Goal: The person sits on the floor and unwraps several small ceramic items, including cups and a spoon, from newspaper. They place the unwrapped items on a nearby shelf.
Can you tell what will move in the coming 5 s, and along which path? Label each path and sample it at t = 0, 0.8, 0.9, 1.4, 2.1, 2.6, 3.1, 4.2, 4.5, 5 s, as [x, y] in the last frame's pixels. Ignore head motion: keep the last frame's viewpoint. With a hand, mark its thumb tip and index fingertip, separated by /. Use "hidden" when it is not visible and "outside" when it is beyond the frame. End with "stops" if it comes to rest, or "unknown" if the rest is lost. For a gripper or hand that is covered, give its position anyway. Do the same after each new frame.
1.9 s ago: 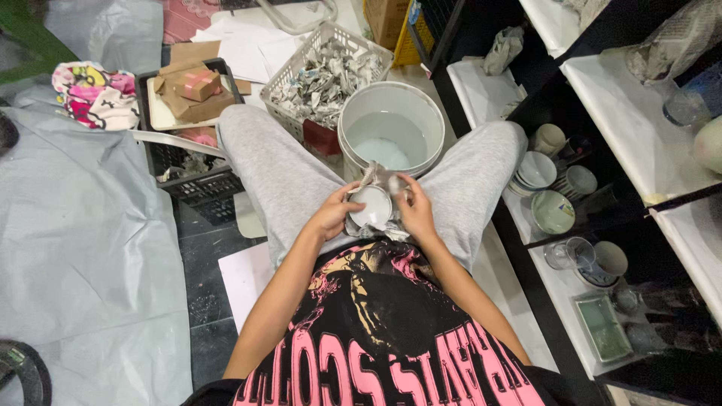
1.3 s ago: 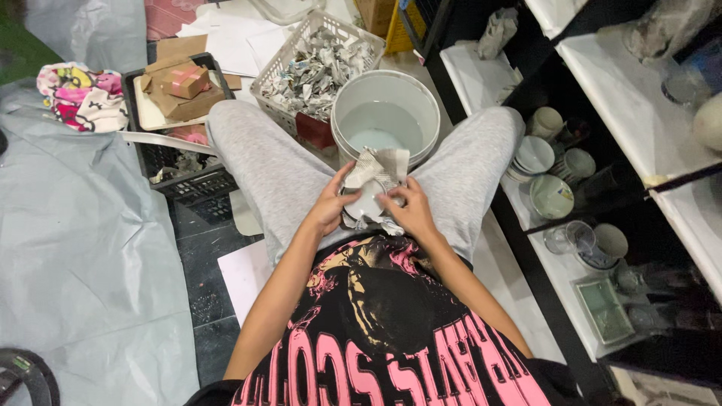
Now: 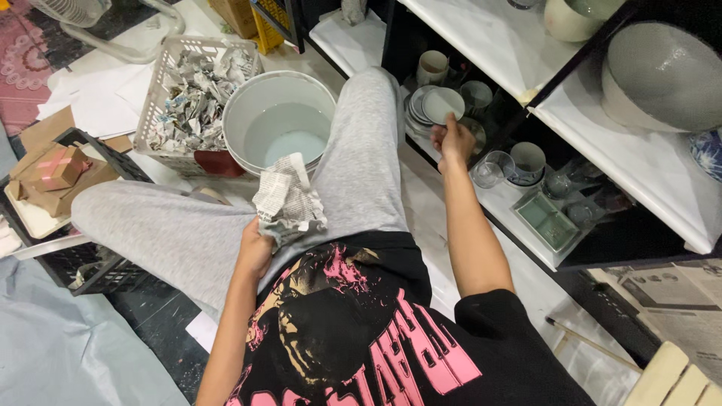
small white ceramic bowl: [442, 105] [429, 98] [423, 111] stops
newspaper sheet with light blue patch: [288, 198] [288, 201] [288, 200] [273, 208] [275, 207] [287, 207] [287, 209] [294, 231] [295, 227] [305, 237]
left hand: [277, 234]/[281, 212] [278, 226]/[282, 216] [277, 226]/[281, 218] [264, 231]/[267, 217] [243, 226]/[270, 221] [260, 229]/[280, 224] [277, 235]/[281, 230] [270, 238]/[274, 219] [279, 241]/[282, 227] [276, 247]/[285, 232]
right hand: [451, 114]/[442, 122] [440, 108]/[433, 113] [439, 108]/[434, 114] [371, 143]/[371, 143] [300, 241]/[301, 231] [305, 229]/[303, 224] [305, 230]/[306, 231] [306, 231]/[300, 215] [306, 227]/[300, 214] [314, 225]/[308, 218]

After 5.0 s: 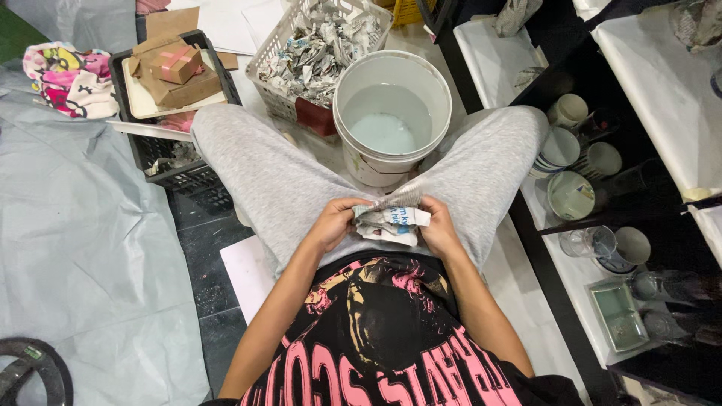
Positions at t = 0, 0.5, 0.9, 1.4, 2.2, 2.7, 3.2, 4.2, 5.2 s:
newspaper sheet with light blue patch: [389, 219] [389, 222] [389, 220] [384, 200] [389, 198] [393, 199] [393, 201] [377, 216] [361, 208]
left hand: [356, 215]/[372, 206] [356, 196]/[369, 208] [375, 223]/[371, 199] [365, 202]/[355, 195] [376, 214]/[380, 201] [380, 221]/[382, 192] [381, 219]/[383, 208] [376, 215]/[371, 206] [375, 210]/[370, 201]
right hand: [404, 213]/[402, 203] [398, 225]/[395, 216] [401, 219]/[400, 207] [393, 225]/[398, 196] [398, 214]/[415, 181] [396, 218]/[399, 191] [393, 223]/[394, 202] [399, 227]/[395, 210] [374, 256]/[364, 238]

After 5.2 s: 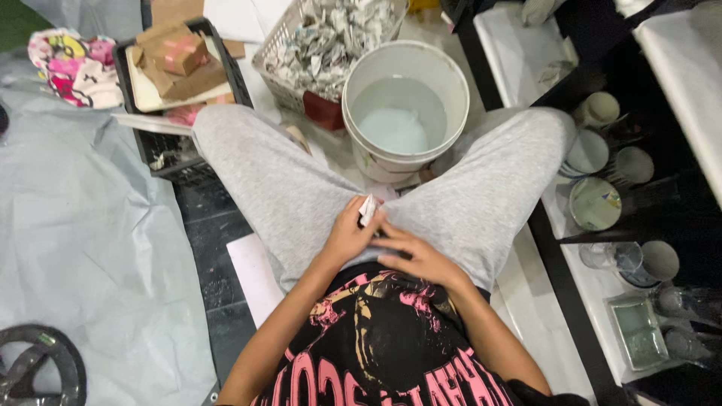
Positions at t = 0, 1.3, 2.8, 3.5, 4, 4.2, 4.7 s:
newspaper sheet with light blue patch: [368, 211] [406, 181] hidden hidden hidden hidden hidden
newspaper sheet with red letters and blue stripe: [554, 74] [554, 74] [554, 74] [554, 74] [554, 74] [580, 66] [517, 3]
left hand: [383, 214]/[378, 203] [398, 167]/[395, 167] outside outside outside outside outside
right hand: [381, 261]/[372, 241] [412, 199]/[410, 192] [316, 48]/[321, 49] [401, 7]/[400, 5] [536, 37]/[567, 21] [554, 56]/[590, 54] outside

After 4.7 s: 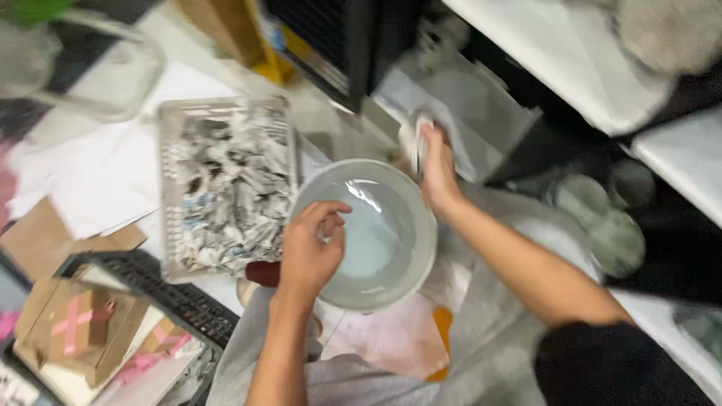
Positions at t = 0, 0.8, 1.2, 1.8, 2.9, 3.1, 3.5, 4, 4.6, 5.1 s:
small white ceramic bowl with dark pattern: hidden hidden hidden hidden hidden hidden hidden [271, 315] [319, 329] [308, 329]
newspaper sheet with red letters and blue stripe: [417, 141] [238, 284] [223, 287] [259, 251] [259, 283] [260, 258] [231, 292] [265, 312] [328, 296] [315, 313]
left hand: [336, 221]/[344, 204] [242, 279]/[231, 266] [207, 308]/[187, 278] [257, 314]/[256, 301] [213, 268]/[233, 242] [199, 274]/[223, 244] [216, 275]/[237, 251] [212, 275]/[270, 250] [330, 340]/[330, 290] [313, 312]/[320, 280]
right hand: [427, 123]/[422, 116] [254, 237]/[227, 255] [252, 232]/[214, 243] [266, 217]/[241, 220] [292, 223]/[287, 219] [318, 195]/[303, 198] [264, 278]/[259, 258] [274, 294]/[265, 286] [318, 195]/[320, 180] [328, 298]/[285, 283]

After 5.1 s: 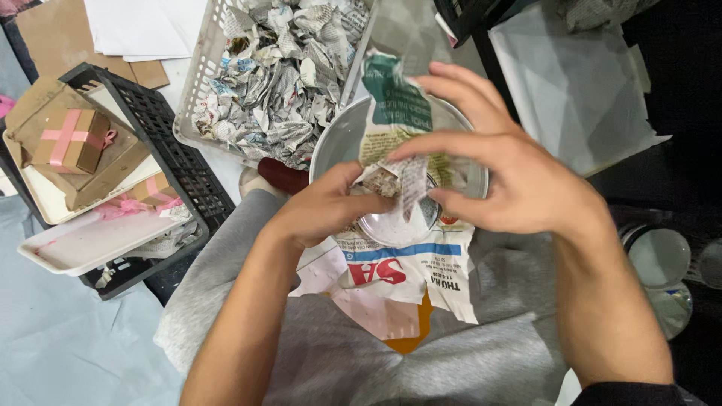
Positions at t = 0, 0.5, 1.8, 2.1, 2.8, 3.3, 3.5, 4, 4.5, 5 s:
small white ceramic bowl with dark pattern: [399, 220] [428, 216] [704, 304] [696, 286] [661, 264] stops
newspaper sheet with red letters and blue stripe: [406, 209] [423, 211] [478, 246] [470, 241] [456, 250] [416, 237] [384, 218] [373, 211] [406, 254] [412, 227]
left hand: [390, 209]/[403, 179] [406, 239]/[422, 203] [481, 230]/[483, 219] [469, 233]/[473, 229] [428, 225]/[464, 207] [417, 223]/[441, 205] [384, 201]/[403, 176] [352, 212]/[369, 205] [390, 233]/[413, 186] [404, 235]/[395, 157]
right hand: [436, 197]/[405, 157] [399, 145]/[404, 126] [680, 313]/[658, 299] [676, 292]/[651, 291] [651, 289]/[650, 288] [493, 219]/[550, 154] [417, 175]/[420, 126] [419, 165]/[420, 126] [417, 242]/[410, 167] [421, 217]/[421, 176]

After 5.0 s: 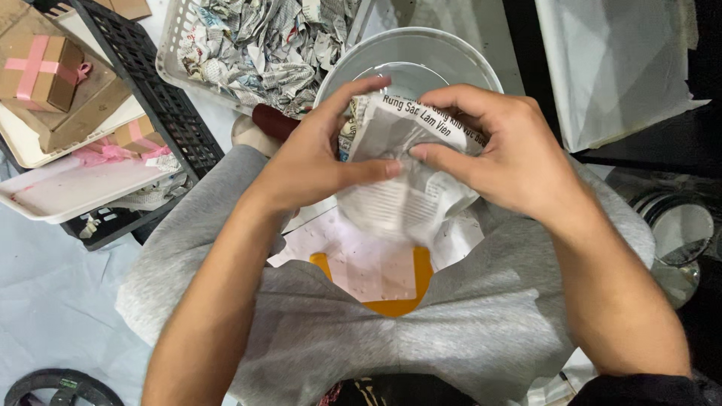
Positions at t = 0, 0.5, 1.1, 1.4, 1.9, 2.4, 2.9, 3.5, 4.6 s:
newspaper sheet with red letters and blue stripe: [408, 165] [397, 147] [406, 111] [405, 125] [410, 185] [400, 159] [392, 141] [367, 130] [432, 97]
left hand: [399, 172]/[394, 80] [360, 140]/[336, 36] [370, 135]/[369, 88] [369, 130]/[375, 107] [364, 187]/[398, 176] [399, 190]/[411, 174] [386, 138]/[397, 151] [359, 104]/[381, 117] [399, 101]/[401, 90]
right hand: [420, 153]/[423, 105] [439, 155]/[428, 128] [442, 133]/[433, 97] [455, 139]/[436, 107] [449, 166]/[429, 165] [436, 108]/[416, 83] [421, 130]/[410, 104] [392, 164]/[366, 147] [454, 109]/[453, 89]

